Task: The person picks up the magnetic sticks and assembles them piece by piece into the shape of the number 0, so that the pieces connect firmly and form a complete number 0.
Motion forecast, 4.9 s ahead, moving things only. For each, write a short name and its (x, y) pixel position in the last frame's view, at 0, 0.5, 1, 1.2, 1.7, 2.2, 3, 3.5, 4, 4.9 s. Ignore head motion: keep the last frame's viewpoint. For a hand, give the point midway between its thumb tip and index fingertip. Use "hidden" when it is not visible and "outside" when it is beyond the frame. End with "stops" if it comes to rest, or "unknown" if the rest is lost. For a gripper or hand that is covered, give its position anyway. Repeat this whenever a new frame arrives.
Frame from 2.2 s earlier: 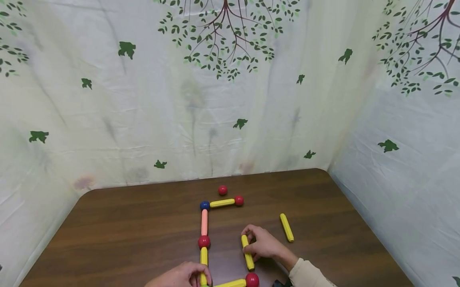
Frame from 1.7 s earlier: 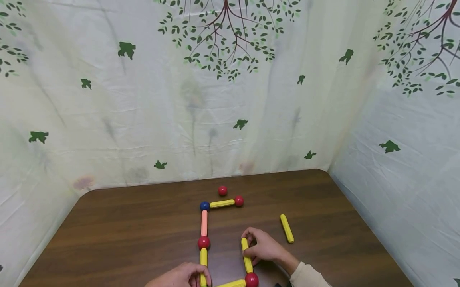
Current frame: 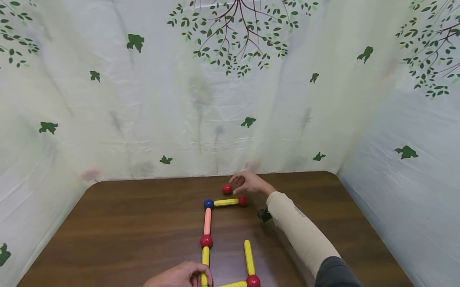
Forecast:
red magnetic ball: (227, 189) (227, 188) (226, 188) (227, 189) (227, 188) (227, 188) (227, 188) (227, 188) (242, 187) (251, 219)
left hand: outside outside outside outside (206, 283) (241, 279) (247, 282) (247, 281) (249, 283) (251, 281)
right hand: (225, 188) (220, 189) (219, 191) (219, 191) (220, 190) (220, 190) (220, 190) (220, 190) (234, 189) (241, 218)

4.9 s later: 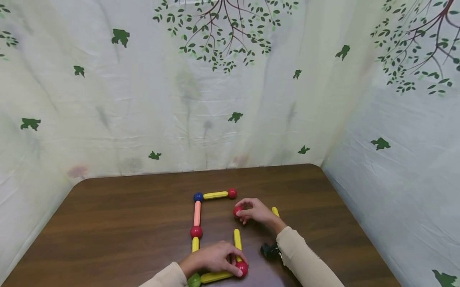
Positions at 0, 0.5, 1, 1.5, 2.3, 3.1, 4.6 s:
red magnetic ball: (238, 210) (237, 219) (236, 222) stops
right hand: (229, 210) (227, 218) (226, 221) (227, 223) (235, 215) (263, 204) (265, 212)

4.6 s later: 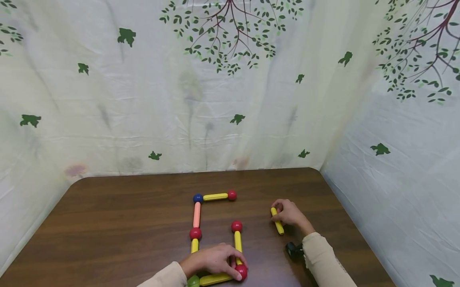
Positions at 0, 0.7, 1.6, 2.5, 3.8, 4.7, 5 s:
yellow magnetic stick: (277, 221) (261, 212) (238, 208) (234, 209) (236, 210) stops
yellow magnetic stick: (195, 247) (195, 247) (195, 247) (195, 247) (195, 247) (197, 262) (197, 262)
left hand: (237, 272) (237, 271) (237, 272) (237, 271) (207, 237) (193, 233) (193, 232)
right hand: (266, 214) (251, 205) (229, 202) (227, 203) (229, 205) (228, 222) (227, 225)

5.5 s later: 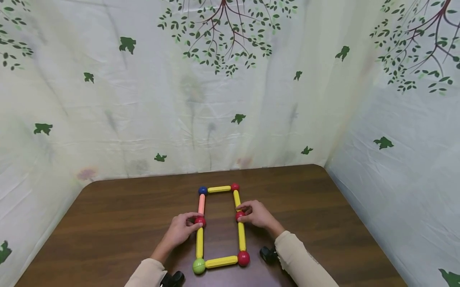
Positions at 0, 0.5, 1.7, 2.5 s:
yellow magnetic stick: (242, 236) (239, 233) (237, 226) (238, 224)
red magnetic ball: (240, 216) (237, 213) (232, 207) (236, 205)
yellow magnetic stick: (237, 200) (235, 198) (229, 192) (234, 191)
yellow magnetic stick: (219, 189) (217, 187) (212, 182) (218, 180)
red magnetic ball: (235, 187) (233, 185) (227, 180) (233, 179)
pink magnetic stick: (201, 205) (201, 202) (198, 196) (202, 194)
red magnetic ball: (201, 222) (200, 217) (199, 211) (202, 208)
yellow magnetic stick: (200, 242) (198, 238) (199, 230) (201, 226)
yellow magnetic stick: (221, 261) (219, 256) (220, 247) (221, 244)
red magnetic ball: (244, 258) (241, 254) (241, 244) (242, 242)
green magnetic ball: (199, 265) (197, 259) (200, 252) (200, 247)
left hand: (196, 221) (196, 216) (195, 210) (198, 207)
right hand: (230, 215) (229, 213) (222, 206) (226, 204)

